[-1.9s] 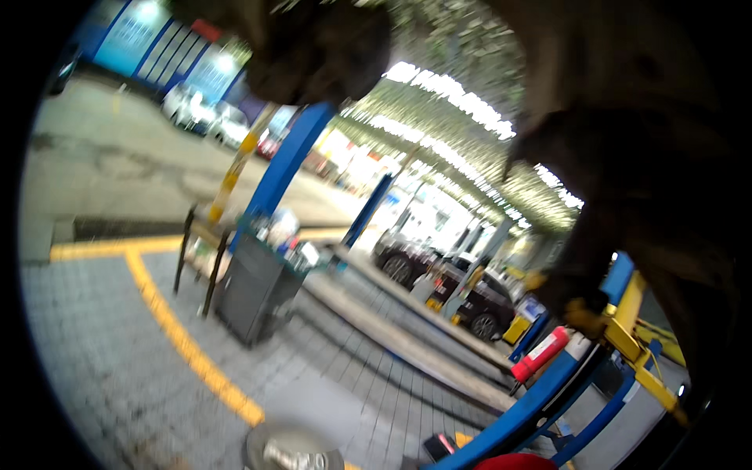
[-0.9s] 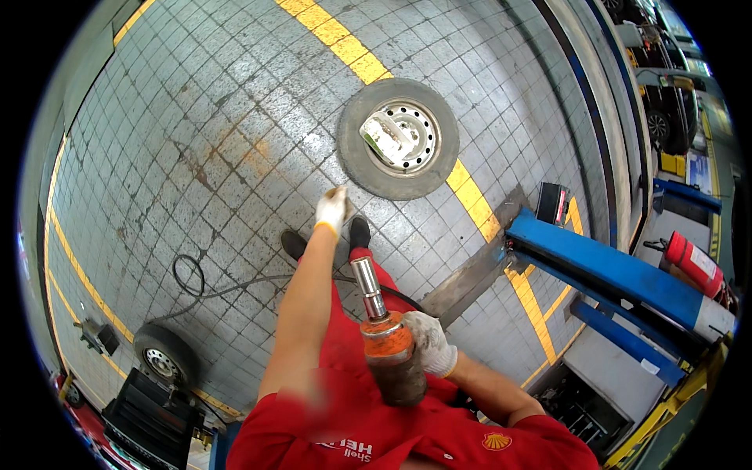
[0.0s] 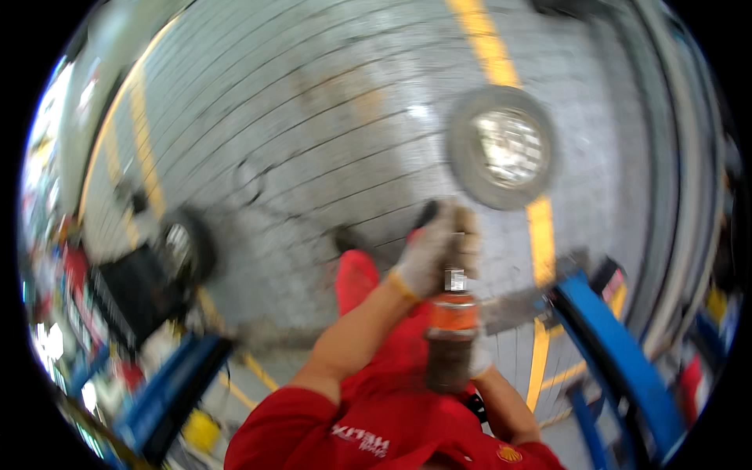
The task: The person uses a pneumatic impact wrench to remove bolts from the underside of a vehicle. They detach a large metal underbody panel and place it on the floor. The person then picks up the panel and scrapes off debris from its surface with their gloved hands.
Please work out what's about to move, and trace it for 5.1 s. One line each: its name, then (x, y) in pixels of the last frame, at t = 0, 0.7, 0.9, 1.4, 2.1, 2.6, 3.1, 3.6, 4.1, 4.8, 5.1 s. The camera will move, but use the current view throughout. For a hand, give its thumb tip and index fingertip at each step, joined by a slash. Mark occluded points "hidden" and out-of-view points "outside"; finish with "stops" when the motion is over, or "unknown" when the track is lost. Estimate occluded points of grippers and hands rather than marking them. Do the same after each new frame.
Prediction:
orange and black pneumatic impact wrench: (451, 335) (236, 401) (200, 425) outside hidden hidden hidden hidden hidden hidden hidden
left hand: (443, 191)/(459, 232) (145, 324)/(173, 345) (97, 370)/(122, 381) unknown
right hand: (456, 313)/(450, 310) (246, 382)/(247, 382) (208, 400)/(205, 401) outside/(143, 462) unknown

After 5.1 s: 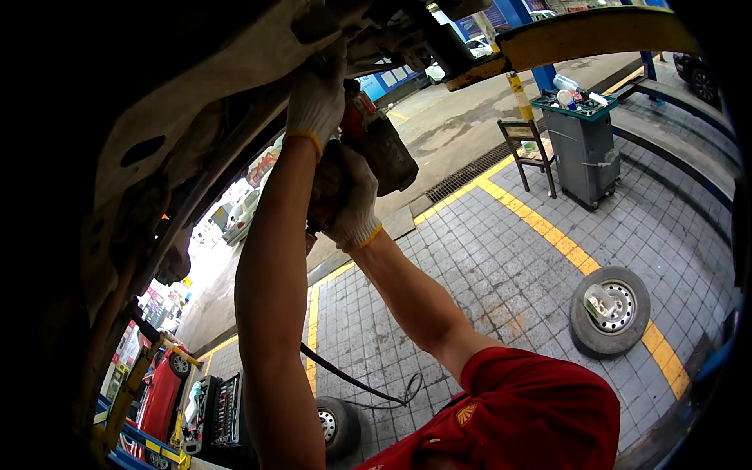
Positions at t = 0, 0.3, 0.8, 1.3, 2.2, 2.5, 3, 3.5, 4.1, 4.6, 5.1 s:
orange and black pneumatic impact wrench: (374, 139) (378, 141) (380, 140) (380, 142) (496, 249) (538, 268) (575, 343) (625, 336) (635, 299) (611, 293) (620, 315)
chrome deep socket: hidden hidden hidden hidden (442, 200) (479, 222) (536, 304) (608, 329) (621, 299) (590, 280) (623, 305)
short bolt: hidden hidden hidden hidden (403, 177) (477, 235) (530, 280) (580, 321) hidden hidden hidden
left hand: (346, 51)/(338, 55) (349, 55)/(336, 58) (349, 56)/(338, 70) (347, 53)/(339, 64) (435, 205)/(426, 161) (452, 221)/(458, 188) (530, 283)/(534, 279) (582, 316)/(581, 321) (604, 281)/(608, 293) (596, 268)/(596, 275) (625, 300)/(620, 298)
right hand: (346, 143)/(343, 161) (347, 143)/(338, 155) (344, 141)/(347, 162) (345, 146)/(339, 161) (479, 284)/(452, 272) (512, 306)/(486, 286) (555, 358)/(543, 346) (618, 345)/(609, 340) (627, 303)/(620, 302) (603, 293)/(598, 293) (615, 315)/(609, 314)

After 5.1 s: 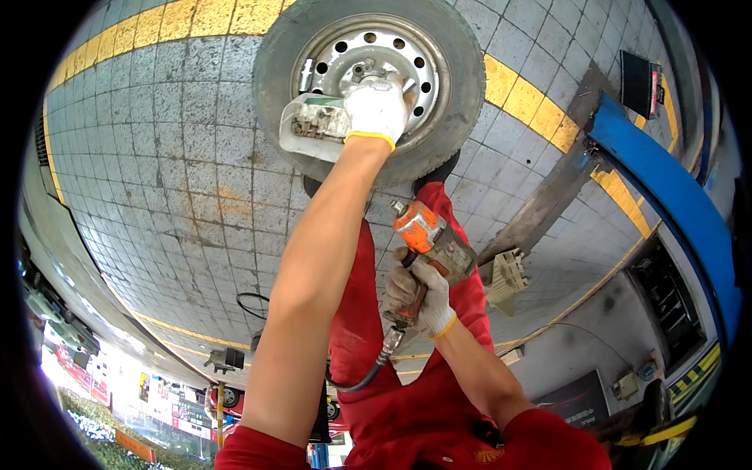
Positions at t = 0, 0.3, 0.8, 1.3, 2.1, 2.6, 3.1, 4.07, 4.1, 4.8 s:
orange and black pneumatic impact wrench: (432, 241) (457, 234) (464, 236) (435, 282) (396, 438) outside outside hidden hidden hidden
chrome deep socket: (307, 75) (306, 74) (305, 72) hidden hidden outside outside hidden hidden hidden
left hand: (410, 94)/(392, 85) (340, 61)/(337, 54) (306, 80)/(300, 70) (242, 201)/(247, 179) (363, 462)/(351, 459) outside outside unknown
right hand: (418, 262)/(401, 256) (447, 251)/(430, 244) (453, 254)/(436, 246) (427, 299)/(429, 313) (397, 443)/(398, 435) outside/(358, 468) outside unknown

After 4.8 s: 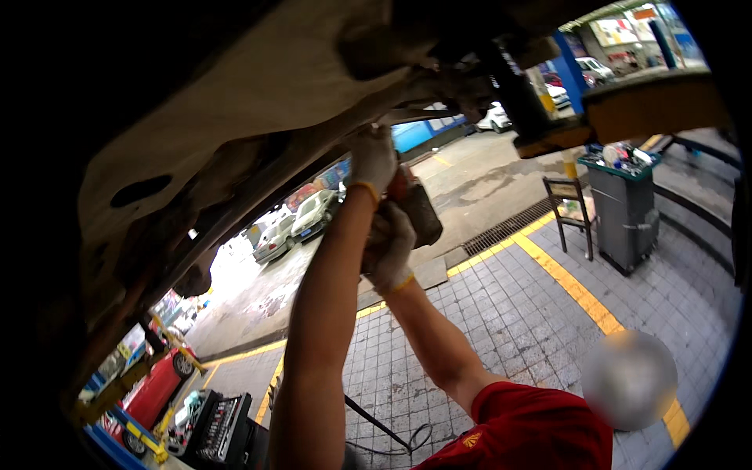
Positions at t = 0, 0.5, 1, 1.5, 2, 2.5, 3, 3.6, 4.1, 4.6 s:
orange and black pneumatic impact wrench: (414, 206) (419, 203) (422, 201) (419, 204) (421, 200) (420, 200) (414, 209) (415, 211) (427, 226) (436, 227)
chrome deep socket: hidden hidden hidden hidden hidden hidden hidden (378, 136) (391, 153) (405, 170)
left hand: (392, 132)/(383, 128) (391, 121)/(388, 120) (388, 123)/(389, 127) (389, 121)/(388, 126) (393, 122)/(395, 129) (392, 123)/(392, 133) (394, 129)/(393, 135) (391, 133)/(386, 139) (392, 142)/(399, 151) (391, 145)/(409, 156)
right hand: (392, 201)/(387, 213) (401, 202)/(399, 219) (400, 202)/(393, 211) (398, 201)/(394, 211) (402, 198)/(394, 206) (400, 200)/(394, 208) (397, 209)/(390, 219) (399, 216)/(392, 218) (412, 235)/(411, 247) (420, 235)/(417, 239)

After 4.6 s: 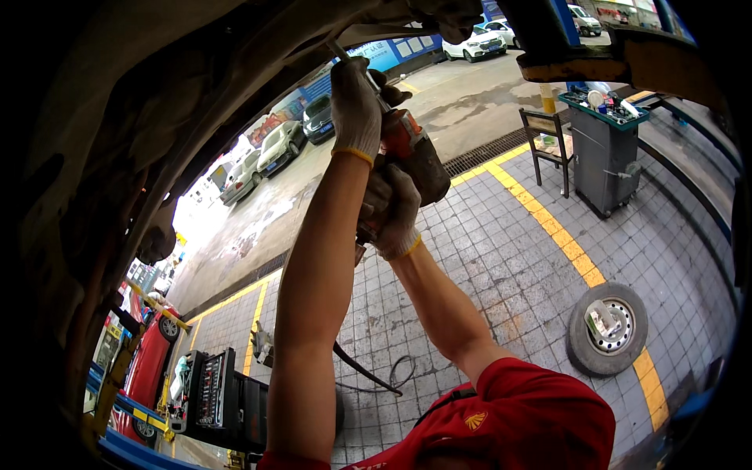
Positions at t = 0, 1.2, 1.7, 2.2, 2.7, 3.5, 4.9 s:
orange and black pneumatic impact wrench: (414, 156) (489, 328) (556, 346) (620, 343) (632, 351) (538, 335) (187, 292)
chrome deep socket: (374, 89) (434, 291) (529, 327) (600, 329) (615, 338) hidden (152, 262)
long steel bolt: (338, 52) (379, 260) (496, 294) (574, 331) (599, 320) hidden hidden
left hand: (356, 60)/(378, 73) (413, 269)/(427, 255) (504, 300)/(514, 298) (577, 332)/(579, 335) (602, 319)/(602, 327) (494, 305)/(506, 313) (159, 259)/(163, 262)
right hand: (394, 166)/(391, 171) (475, 355)/(458, 339) (547, 369)/(534, 357) (613, 353)/(603, 353) (624, 359)/(616, 356) (534, 362)/(531, 371) (173, 299)/(165, 300)

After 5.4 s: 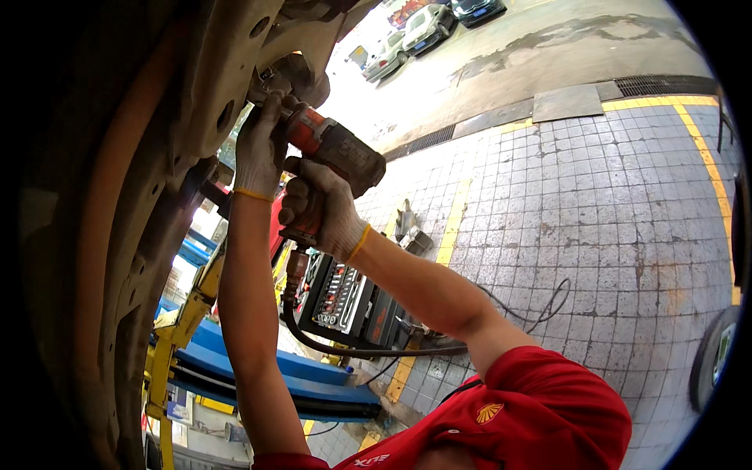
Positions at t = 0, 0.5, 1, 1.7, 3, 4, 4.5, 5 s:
orange and black pneumatic impact wrench: (334, 150) (332, 148) (337, 148) (367, 153) (328, 130) (418, 216) (463, 320) (475, 415)
long curved metal underbody panel: hidden (295, 2) (295, 2) outside (411, 23) (535, 171) (589, 333) (584, 370)
left hand: (272, 96)/(291, 96) (274, 74)/(286, 86) (270, 65)/(291, 76) outside (398, 23)/outside (532, 175)/(558, 138) (566, 329)/(585, 309) (564, 373)/(575, 357)
right hand: (306, 160)/(287, 164) (305, 157)/(311, 171) (311, 155)/(297, 160) (306, 155)/(302, 165) (344, 156)/(319, 164) (433, 216)/(415, 216) (468, 324)/(458, 325) (487, 384)/(478, 388)

